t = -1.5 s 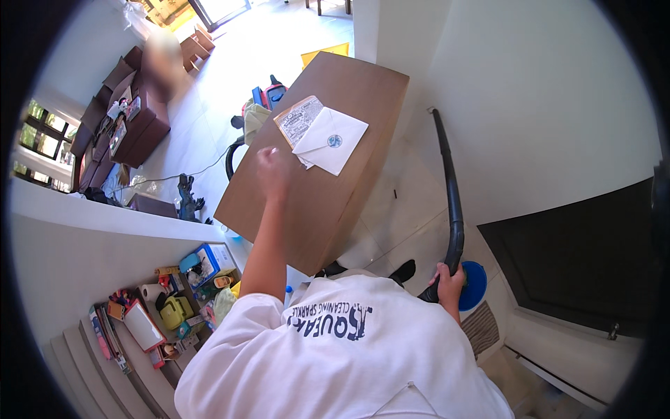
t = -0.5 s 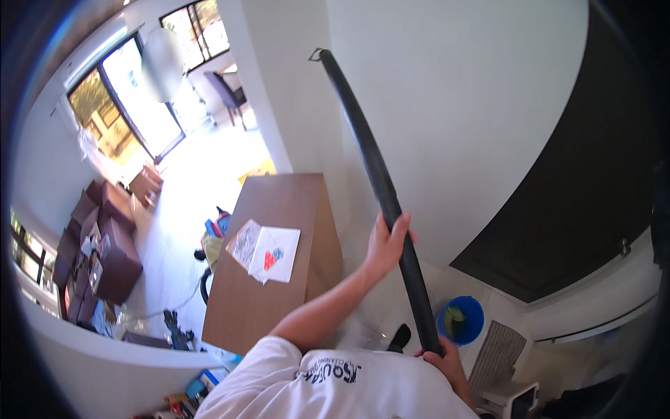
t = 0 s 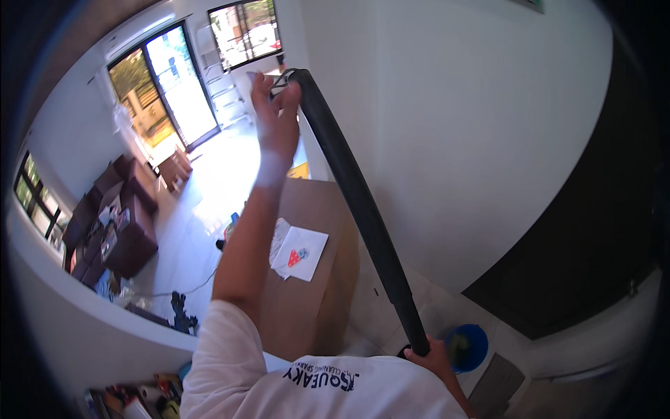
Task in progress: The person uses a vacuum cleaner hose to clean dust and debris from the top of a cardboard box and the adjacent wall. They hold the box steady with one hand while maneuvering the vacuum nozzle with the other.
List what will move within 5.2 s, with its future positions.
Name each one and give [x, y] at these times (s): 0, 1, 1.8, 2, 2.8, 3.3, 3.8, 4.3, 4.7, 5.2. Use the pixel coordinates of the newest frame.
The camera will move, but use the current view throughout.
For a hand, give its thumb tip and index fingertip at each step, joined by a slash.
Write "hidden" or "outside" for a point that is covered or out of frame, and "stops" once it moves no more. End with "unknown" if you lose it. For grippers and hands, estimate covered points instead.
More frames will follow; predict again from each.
black vacuum hose with nozzle: [379, 246] [420, 244] [422, 268] [407, 277] [409, 305] [412, 282] [391, 262] [388, 269] [399, 264] [407, 260]
left hand: [298, 90]/[272, 77] [232, 362]/[238, 362] [284, 308]/[277, 300] [393, 320]/[383, 300] [406, 292]/[402, 294] [334, 220]/[309, 210] stops
right hand: [405, 351]/[414, 341] [419, 312]/[425, 318] [411, 320]/[419, 321] [398, 297]/[407, 298] [404, 344]/[407, 342] [408, 289]/[409, 291] [387, 263]/[390, 269] [382, 271]/[385, 277] [396, 268]/[397, 275] [404, 265]/[405, 270]

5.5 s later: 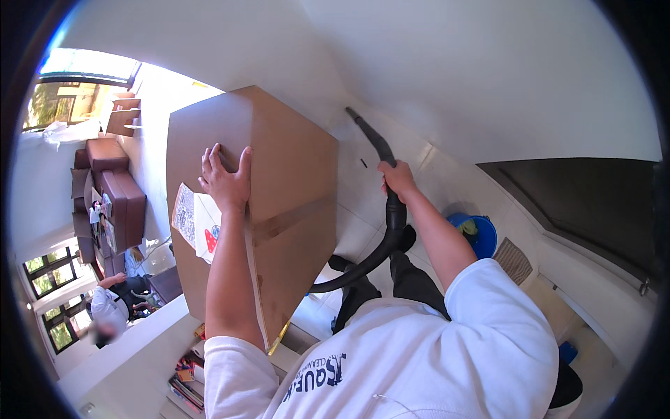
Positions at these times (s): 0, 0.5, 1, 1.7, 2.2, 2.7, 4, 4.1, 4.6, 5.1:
black vacuum hose with nozzle: [386, 156] [388, 150] [400, 204] [384, 234] [385, 217] [369, 202] [368, 291] [371, 301] [373, 319] [388, 293]
white envelope: [206, 227] [206, 227] [206, 227] [206, 227] [206, 227] [206, 227] [206, 227] [206, 227] [215, 228] [220, 222]
right hand: [380, 163]/[383, 171] [378, 158]/[383, 166] [392, 216]/[398, 219] [375, 242]/[381, 244] [375, 229]/[380, 231] [361, 212]/[367, 212] [364, 307]/[369, 305] [365, 314]/[371, 312] [371, 330]/[376, 330] [386, 305]/[390, 305]

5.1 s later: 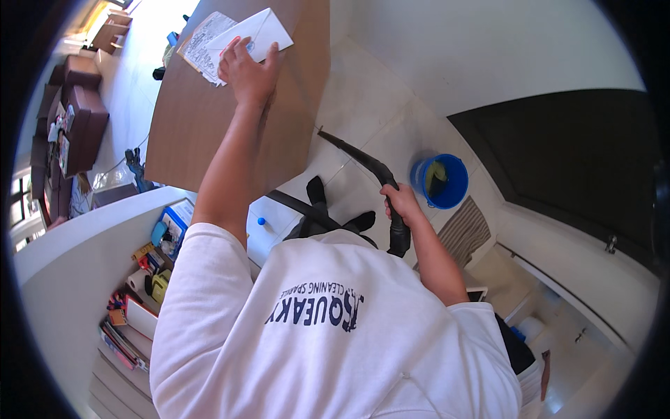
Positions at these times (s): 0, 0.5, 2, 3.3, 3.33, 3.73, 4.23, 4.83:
black vacuum hose with nozzle: [385, 177] [383, 131] [416, 157] [445, 150] [443, 151] [428, 159] [447, 151] [447, 146]
right hand: [382, 189]/[385, 194] [379, 140]/[382, 146] [411, 167]/[412, 175] [436, 159]/[436, 165] [436, 160]/[436, 166] [425, 164]/[425, 171] [442, 160]/[442, 165] [438, 153]/[437, 159]

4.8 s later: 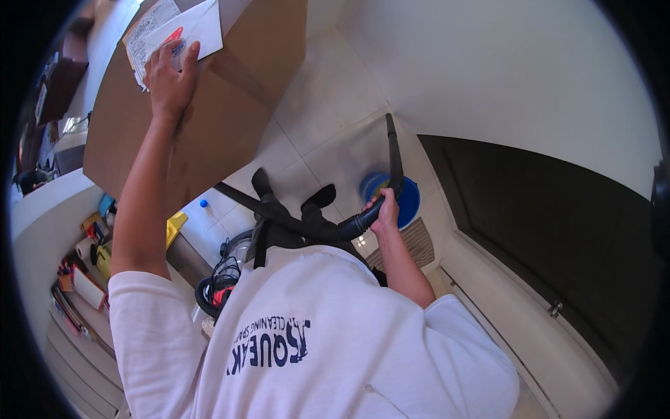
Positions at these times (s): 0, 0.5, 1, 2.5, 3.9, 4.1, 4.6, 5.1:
black vacuum hose with nozzle: [396, 180] [401, 162] [393, 160] [343, 169] [320, 92] [313, 72] [371, 118] [401, 203]
right hand: [383, 186]/[380, 192] [389, 167]/[386, 172] [380, 167]/[379, 174] [328, 180]/[329, 185] [311, 97]/[314, 102] [304, 73]/[305, 81] [360, 121]/[357, 128] [387, 201]/[384, 206]

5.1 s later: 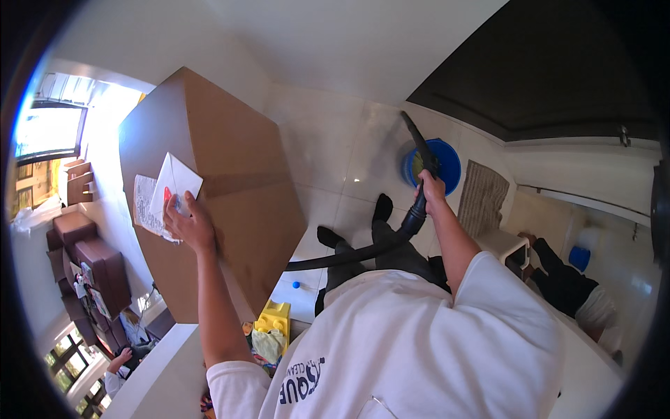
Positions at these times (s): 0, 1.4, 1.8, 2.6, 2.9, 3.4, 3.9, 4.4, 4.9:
black vacuum hose with nozzle: [430, 166] [312, 116] [371, 128] [411, 189] [349, 208] [364, 207] [345, 180] [293, 116] [341, 149]
brown wooden cabinet: [211, 199] [211, 199] [211, 199] [211, 199] [202, 188] [205, 192] [219, 200] [220, 205] [224, 212]
left hand: [188, 193]/[173, 196] [189, 199]/[174, 201] [190, 195]/[174, 197] [181, 276]/[170, 280] [167, 282]/[170, 288] [176, 291]/[181, 295] [200, 311]/[210, 316] [203, 320]/[214, 325] [202, 317]/[212, 322]
right hand: [419, 174]/[420, 178] [305, 123]/[311, 131] [366, 137]/[368, 143] [400, 198]/[403, 204] [346, 222]/[353, 223] [357, 222]/[363, 223] [342, 194]/[347, 195] [294, 127]/[302, 131] [341, 163]/[349, 164]

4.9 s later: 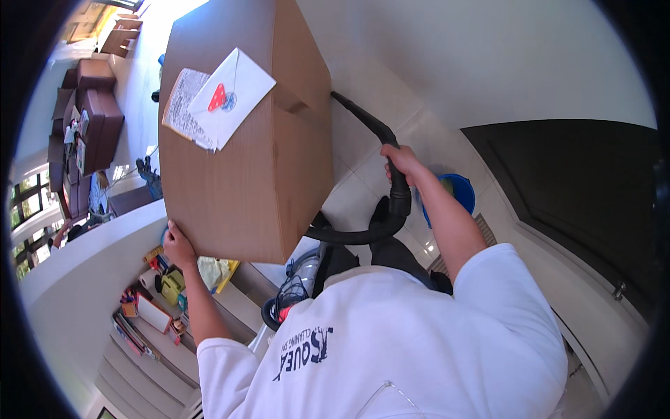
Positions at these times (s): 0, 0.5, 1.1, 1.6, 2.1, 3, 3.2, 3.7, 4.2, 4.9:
black vacuum hose with nozzle: [388, 139] [388, 180] [317, 255] [254, 275] [212, 260] [176, 185] [172, 163] [193, 143] [199, 142] [182, 121]
brown wooden cabinet: [246, 131] [247, 147] [283, 104] stops
left hand: [171, 220]/[177, 227] [175, 213]/[181, 222] [202, 261]/[207, 258] [216, 301]/[220, 299] [200, 313]/[204, 308] [164, 226]/[176, 231] [152, 217]/[163, 217] [118, 197]/[123, 193] [94, 210]/[94, 206] [113, 150]/[112, 143]
right hand: [381, 151]/[386, 157] [383, 193]/[390, 199] [309, 254]/[313, 263] [244, 270]/[253, 272] [200, 256]/[209, 258] [176, 165]/[179, 171] [186, 139]/[188, 146] [188, 124]/[190, 130] [194, 141]/[197, 145] [175, 121]/[180, 126]

